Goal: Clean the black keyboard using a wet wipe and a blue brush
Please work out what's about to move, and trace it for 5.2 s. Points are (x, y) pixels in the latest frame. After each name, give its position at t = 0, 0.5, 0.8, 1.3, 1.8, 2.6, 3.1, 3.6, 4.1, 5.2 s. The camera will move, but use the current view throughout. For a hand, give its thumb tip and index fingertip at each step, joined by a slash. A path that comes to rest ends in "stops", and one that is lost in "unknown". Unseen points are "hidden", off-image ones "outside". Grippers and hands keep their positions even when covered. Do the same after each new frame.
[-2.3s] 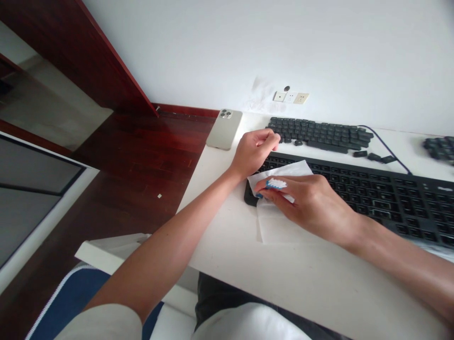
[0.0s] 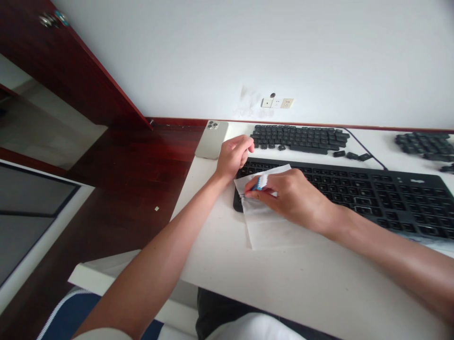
small blue brush with white bristles: (257, 187) (257, 188) (258, 186) (255, 188) (256, 186) (254, 201) (253, 190) (255, 198) (258, 192) (254, 190)

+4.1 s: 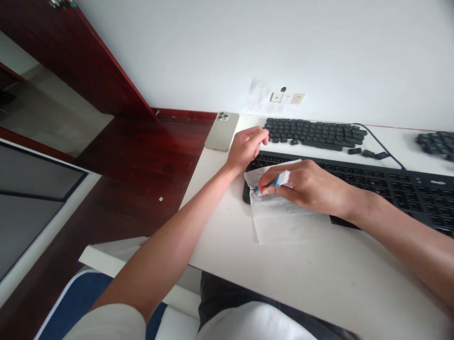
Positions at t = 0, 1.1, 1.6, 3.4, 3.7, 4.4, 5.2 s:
small blue brush with white bristles: (272, 184) (266, 182) (258, 171) (260, 186) (260, 187) (256, 173) (253, 185)
right hand: (264, 188)/(261, 194) (257, 190)/(258, 193) (253, 184)/(256, 197) (251, 194)/(258, 204) (251, 194)/(257, 205) (250, 177)/(259, 190) (247, 190)/(255, 198)

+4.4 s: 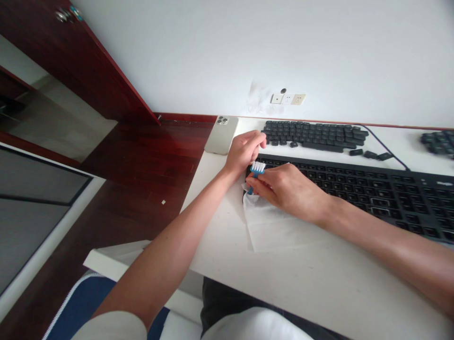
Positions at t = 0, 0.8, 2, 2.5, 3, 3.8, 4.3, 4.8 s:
small blue brush with white bristles: (255, 177) (252, 189) hidden (375, 141) (358, 166) (323, 186) (314, 201) (346, 215)
white wet wipe: (277, 211) (277, 209) hidden (319, 213) (319, 213) (319, 213) (315, 219) (348, 238)
right hand: (249, 181)/(259, 194) (246, 194)/(254, 202) unknown

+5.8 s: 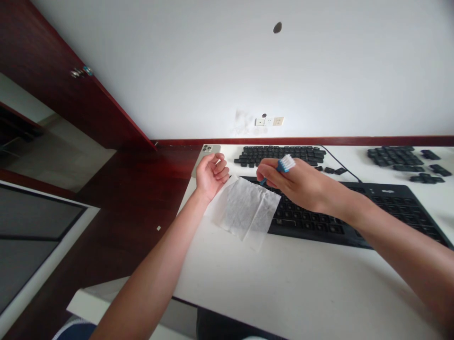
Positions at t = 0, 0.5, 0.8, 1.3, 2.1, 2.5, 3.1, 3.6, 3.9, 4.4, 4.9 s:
small blue brush with white bristles: (277, 169) (248, 191) (246, 196) (246, 196) (247, 200) (248, 199) (248, 193) (250, 193) (250, 195) (247, 202) (246, 200)
white wet wipe: (245, 210) (245, 210) (239, 212) stops
left hand: (217, 153)/(220, 160) (219, 154)/(223, 160) (221, 153)/(224, 160) (223, 154)/(226, 161) stops
right hand: (261, 170)/(264, 185) (240, 196)/(242, 211) (238, 203)/(250, 215) (235, 204)/(250, 216) (239, 207)/(254, 219) (239, 206)/(254, 216) (240, 205)/(250, 214) (241, 204)/(243, 209) (243, 208)/(251, 214) (240, 212)/(244, 218) (238, 211)/(244, 217)

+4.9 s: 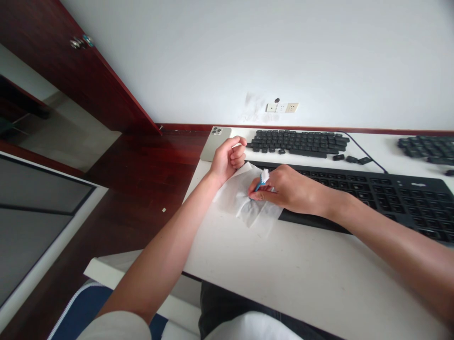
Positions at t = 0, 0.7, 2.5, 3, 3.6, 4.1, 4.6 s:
small blue brush with white bristles: (260, 185) (250, 182) hidden (277, 198) (304, 167) (273, 181) (262, 181)
white wet wipe: (250, 198) (247, 200) hidden (255, 192) (297, 197) (295, 199) (281, 197)

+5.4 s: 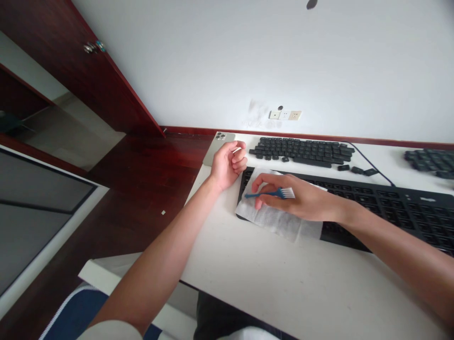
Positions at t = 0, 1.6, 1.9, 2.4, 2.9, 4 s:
small blue brush with white bristles: (270, 194) hidden (252, 184) (247, 185) (253, 186) (260, 187)

